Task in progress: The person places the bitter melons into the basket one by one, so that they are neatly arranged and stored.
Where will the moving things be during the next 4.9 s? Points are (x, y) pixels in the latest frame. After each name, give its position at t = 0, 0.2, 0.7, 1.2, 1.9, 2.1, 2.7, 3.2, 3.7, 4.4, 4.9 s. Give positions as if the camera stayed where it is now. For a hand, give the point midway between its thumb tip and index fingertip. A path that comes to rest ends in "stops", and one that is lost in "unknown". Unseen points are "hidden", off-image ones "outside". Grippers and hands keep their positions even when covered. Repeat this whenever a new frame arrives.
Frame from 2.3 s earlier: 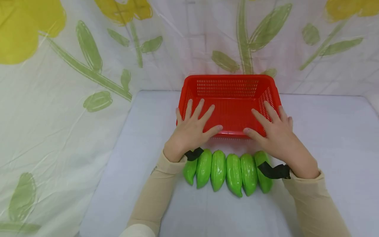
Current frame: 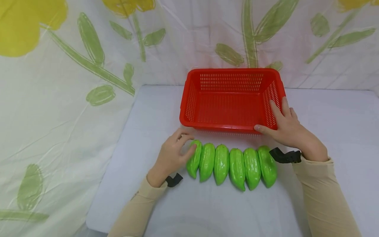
green bitter melon: (194, 159) (194, 159) (195, 159) (195, 160) (195, 160) (194, 160) (196, 157) (203, 141) (215, 120) (234, 96) (249, 91)
left hand: (192, 143) (194, 143) (197, 145) (197, 146) (196, 145) (195, 145) (197, 141) (203, 126) (215, 105) (235, 81) (252, 78)

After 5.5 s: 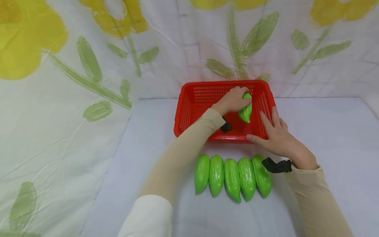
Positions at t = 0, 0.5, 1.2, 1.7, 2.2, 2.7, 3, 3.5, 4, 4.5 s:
green bitter melon: (246, 107) (249, 113) (252, 119) (252, 118) stops
left hand: (248, 95) (252, 101) (256, 103) (256, 103) (257, 100) (255, 90) (254, 90) (247, 97) (234, 108) (218, 126)

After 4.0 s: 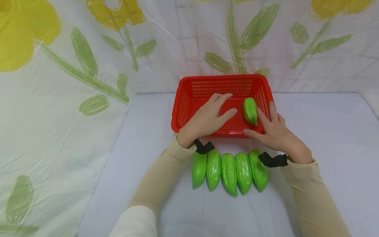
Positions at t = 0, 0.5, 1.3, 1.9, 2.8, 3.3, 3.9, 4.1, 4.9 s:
left hand: (232, 103) (216, 121) (198, 144) (201, 153) (204, 156) (204, 156) (202, 155) stops

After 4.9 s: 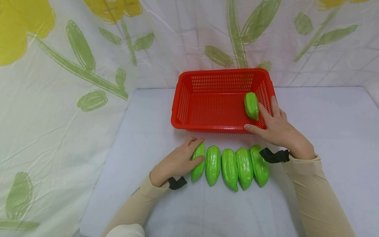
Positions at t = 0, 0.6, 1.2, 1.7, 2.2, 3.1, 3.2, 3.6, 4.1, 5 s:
green bitter melon: (198, 162) (199, 162) (204, 151) (210, 139) (214, 128) (219, 111) (219, 108) (225, 99) (233, 92) (238, 101)
left hand: (202, 149) (204, 150) (209, 138) (214, 125) (219, 115) (221, 97) (223, 95) (228, 85) (236, 78) (242, 90)

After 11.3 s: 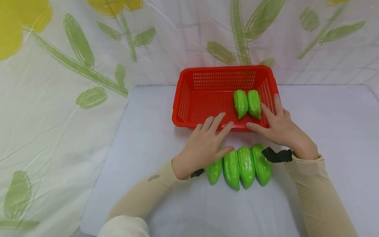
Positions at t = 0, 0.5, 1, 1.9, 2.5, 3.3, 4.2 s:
left hand: (230, 136) (225, 151) (222, 155) (221, 157) (221, 158) (220, 156) (219, 153)

